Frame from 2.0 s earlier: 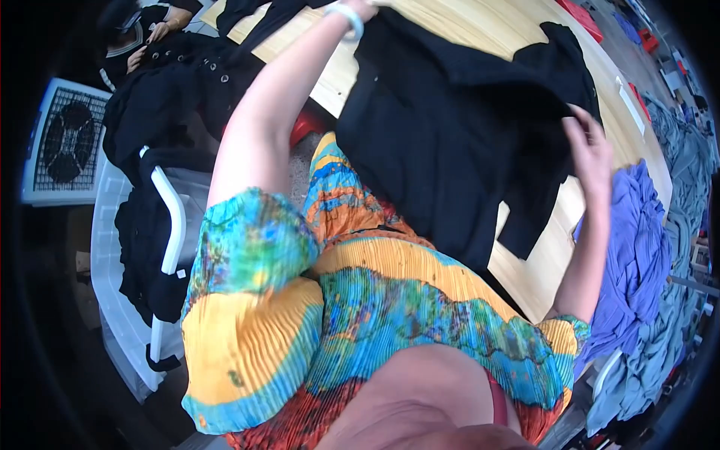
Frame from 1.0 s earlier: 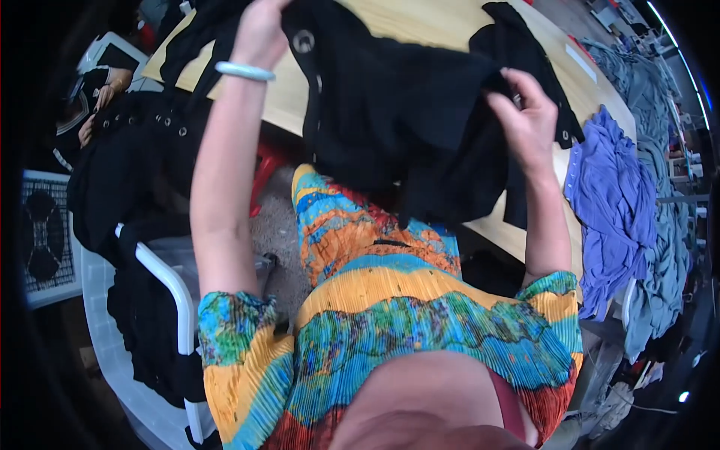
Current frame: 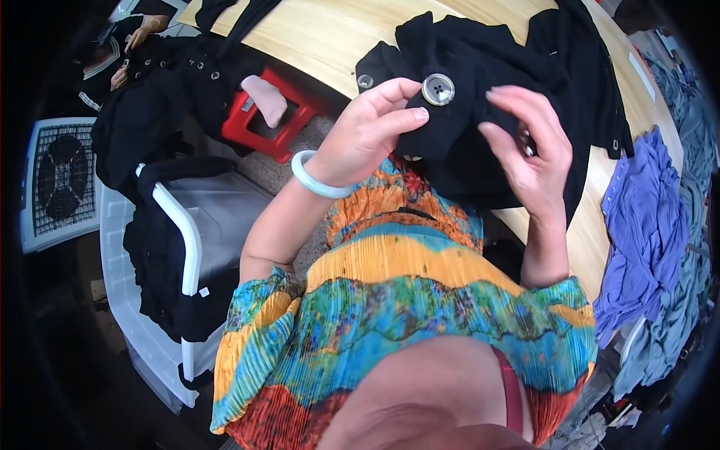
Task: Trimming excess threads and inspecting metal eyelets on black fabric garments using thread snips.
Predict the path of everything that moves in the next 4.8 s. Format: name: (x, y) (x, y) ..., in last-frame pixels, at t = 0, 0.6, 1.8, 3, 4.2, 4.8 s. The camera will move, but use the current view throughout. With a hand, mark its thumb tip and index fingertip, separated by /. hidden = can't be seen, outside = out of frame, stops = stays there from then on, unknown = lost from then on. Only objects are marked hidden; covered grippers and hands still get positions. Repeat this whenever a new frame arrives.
black knit garment with large buttons: (484, 107) (473, 92) (472, 86) (473, 81) (468, 92) (468, 96)
dark metal thread snips: (525, 141) (460, 121) (447, 110) (432, 110) (445, 139) (432, 138)
left hand: (424, 114)/(438, 94) (405, 95)/(414, 80) (408, 102)/(423, 91) (393, 97)/(416, 90) (383, 98)/(406, 73) (382, 118)/(403, 89)
right hand: (485, 128)/(494, 99) (448, 127)/(462, 108) (444, 114)/(453, 104) (421, 114)/(423, 85) (424, 151)/(440, 125) (414, 148)/(433, 124)

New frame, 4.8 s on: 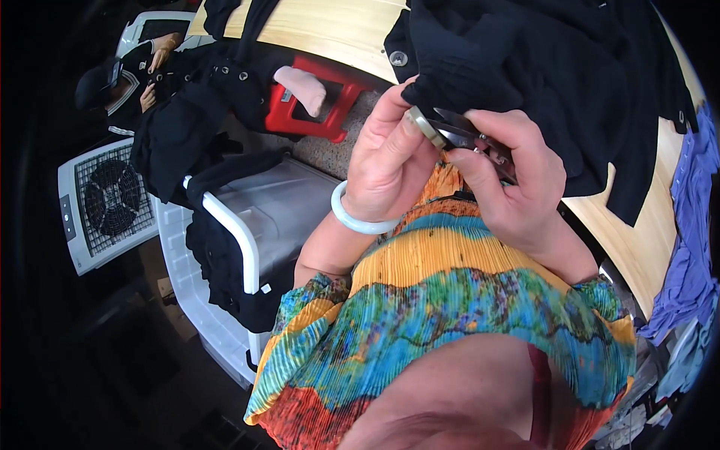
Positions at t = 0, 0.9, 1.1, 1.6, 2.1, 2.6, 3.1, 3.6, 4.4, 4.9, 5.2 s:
black knit garment with large buttons: (512, 79) (508, 63) (502, 58) (508, 101) (533, 100) (507, 100) (551, 91) (542, 114) (516, 76) (528, 67) (521, 62)
dark metal thread snips: (472, 138) (487, 100) (482, 104) (548, 17) outside (550, 70) outside (576, 38) (572, 118) (539, 129) (532, 122)
left hand: (404, 123)/(425, 79) (390, 91)/(423, 53) (393, 84)/(426, 51) (441, 70)/(461, 65) (469, 61)/(495, 67) (417, 43)/(447, 35) outside (518, 2)/(515, 10) (438, 70)/(461, 31) (453, 94)/(466, 45) (462, 99)/(471, 55)
right hand: (452, 152)/(471, 122) (461, 110)/(474, 88) (448, 117)/(475, 72) (512, 35)/(515, 6) outside (495, 64)/(504, 17) outside (586, 43)/(580, 18) (547, 137)/(561, 95) (515, 143)/(529, 118) (509, 137)/(523, 111)

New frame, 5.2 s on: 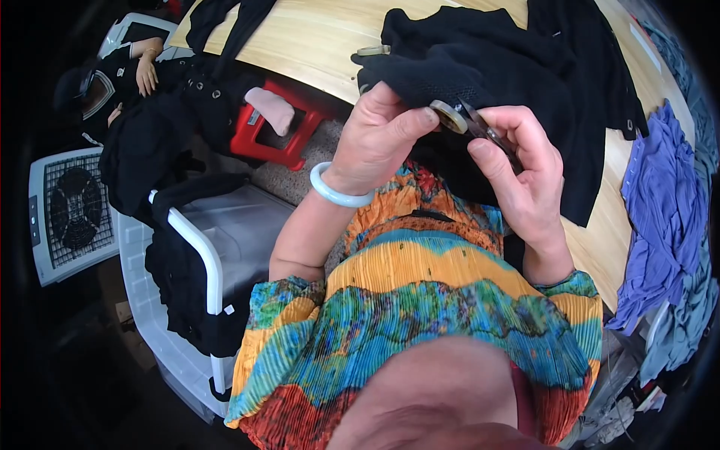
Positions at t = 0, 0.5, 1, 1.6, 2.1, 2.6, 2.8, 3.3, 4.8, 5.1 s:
black knit garment with large buttons: (478, 84) (475, 87) (483, 90) (483, 90) (486, 89) (493, 89) (496, 89) (491, 88) (489, 94) (491, 112)
dark metal thread snips: (486, 132) (492, 116) (475, 142) (473, 139) (492, 127) (493, 126) (486, 122) (477, 121) (490, 112) (562, 95)
left hand: (429, 114)/(439, 79) (404, 96)/(422, 63) (415, 116)/(430, 77) (415, 121)/(426, 85) (424, 89)/(435, 86) (435, 84)/(441, 81) (438, 88)/(435, 86) (428, 90)/(433, 83) (442, 119)/(444, 111) (429, 105)/(441, 90)
right hand: (468, 144)/(479, 123) (478, 130)/(487, 112) (459, 154)/(473, 133) (453, 148)/(468, 130) (473, 134)/(491, 111) (477, 133)/(497, 114) (471, 131)/(490, 112) (471, 131)/(488, 116) (484, 111)/(483, 99) (531, 83)/(541, 69)

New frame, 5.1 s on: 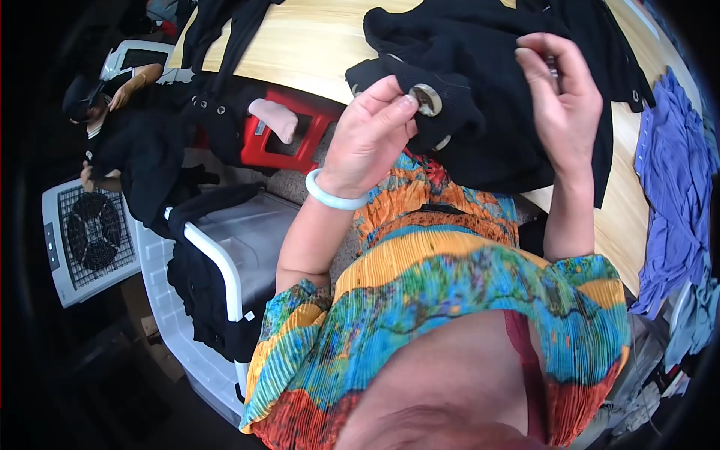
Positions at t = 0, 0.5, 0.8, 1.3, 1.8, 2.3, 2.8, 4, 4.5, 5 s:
black knit garment with large buttons: (478, 96) (478, 74) (485, 101) (462, 86) (450, 93) (472, 91) (463, 64) (456, 85) (458, 89) (461, 95)
dark metal thread snips: (552, 67) (481, 113) (600, 68) (472, 111) (514, 57) (555, 50) (482, 97) (469, 136) (463, 138) (518, 140)
left hand: (413, 97)/(424, 80) (415, 112)/(434, 83) (394, 92)/(423, 65) (373, 39)/(398, 27) (384, 69)/(404, 56) (424, 78)/(443, 63) (425, 90)/(440, 82) (398, 117)/(412, 78) (404, 121)/(421, 87) (404, 105)/(415, 82)
right hand: (517, 59)/(526, 44) (468, 113)/(466, 87) (574, 52)/(567, 47) (441, 117)/(459, 77) (473, 70)/(484, 33) (517, 47)/(521, 18) (464, 104)/(452, 73) (448, 151)/(460, 124) (441, 150)/(454, 127) (461, 152)/(495, 94)

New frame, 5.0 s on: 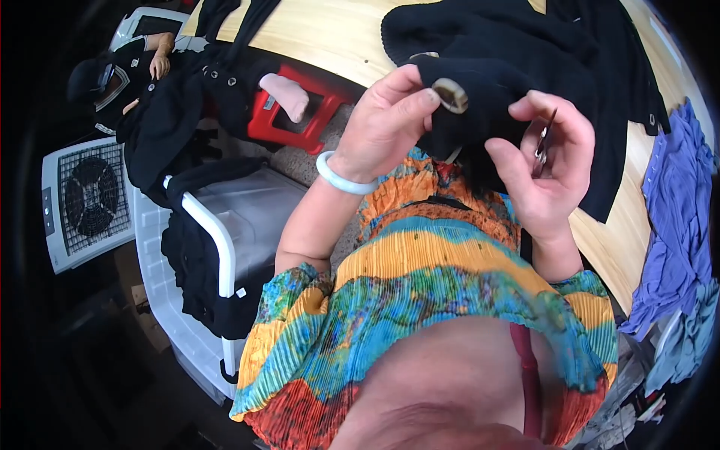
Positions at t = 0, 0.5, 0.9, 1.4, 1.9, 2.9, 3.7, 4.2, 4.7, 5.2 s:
black knit garment with large buttons: (489, 90) (489, 74) (493, 74) (501, 73) (504, 75) (491, 89) (504, 58) (500, 56) (492, 84) (496, 87)
dark metal thread snips: (543, 143) (524, 124) (546, 104) (565, 66) outside (537, 7) (515, 85) (506, 85) (530, 99) (542, 105)
left hand: (430, 91)/(444, 70) (455, 84)/(460, 73) (477, 80)/(485, 78) (474, 32)/(484, 37) outside (427, 22)/(448, 19) (449, 48)/(456, 42) (450, 50)/(464, 55) (437, 52)/(452, 59) (477, 56)/(488, 62)
right hand: (484, 146)/(527, 94) (488, 111)/(499, 84) (513, 98)/(513, 80) (517, 50)/(527, 40) outside (499, 2)/outside (493, 89)/(513, 69) (494, 92)/(508, 74) (502, 100)/(523, 68) (504, 88)/(519, 61)

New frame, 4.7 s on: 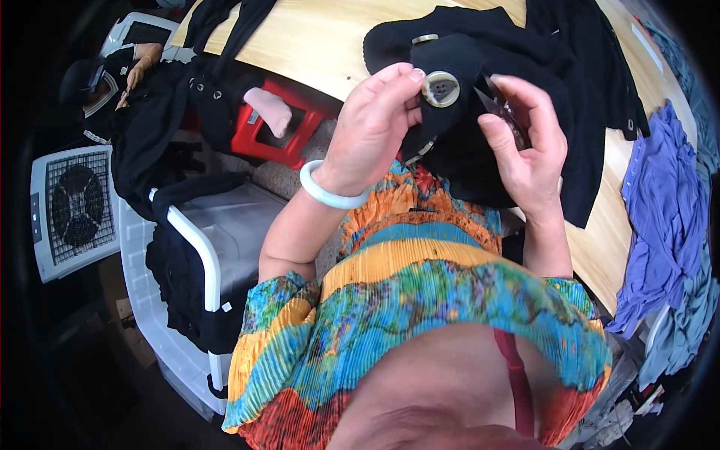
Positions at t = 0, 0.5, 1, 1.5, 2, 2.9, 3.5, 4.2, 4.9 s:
black knit garment with large buttons: (467, 101) (471, 104) (485, 92) (475, 99) (453, 104) (451, 88) (500, 102) (501, 114) (498, 112)
dark metal thread snips: (504, 114) (515, 119) (557, 87) (539, 108) (498, 128) (480, 111) (600, 31) (568, 60) (541, 128)
left hand: (415, 72)/(429, 78) (453, 75)/(463, 80) (476, 55)/(489, 72) (456, 64)/(467, 73) (375, 96)/(433, 60) (368, 50)/(411, 36) (443, 51)/(470, 60) (462, 81)/(476, 91) (474, 83)/(489, 96)
right hand: (476, 116)/(497, 84) (479, 104)/(493, 78) (521, 83)/(517, 70) (490, 95)/(505, 72) (457, 123)/(458, 81) (452, 110)/(462, 90) (581, 26)/(575, 18) (539, 44)/(541, 32) (502, 130)/(530, 84)

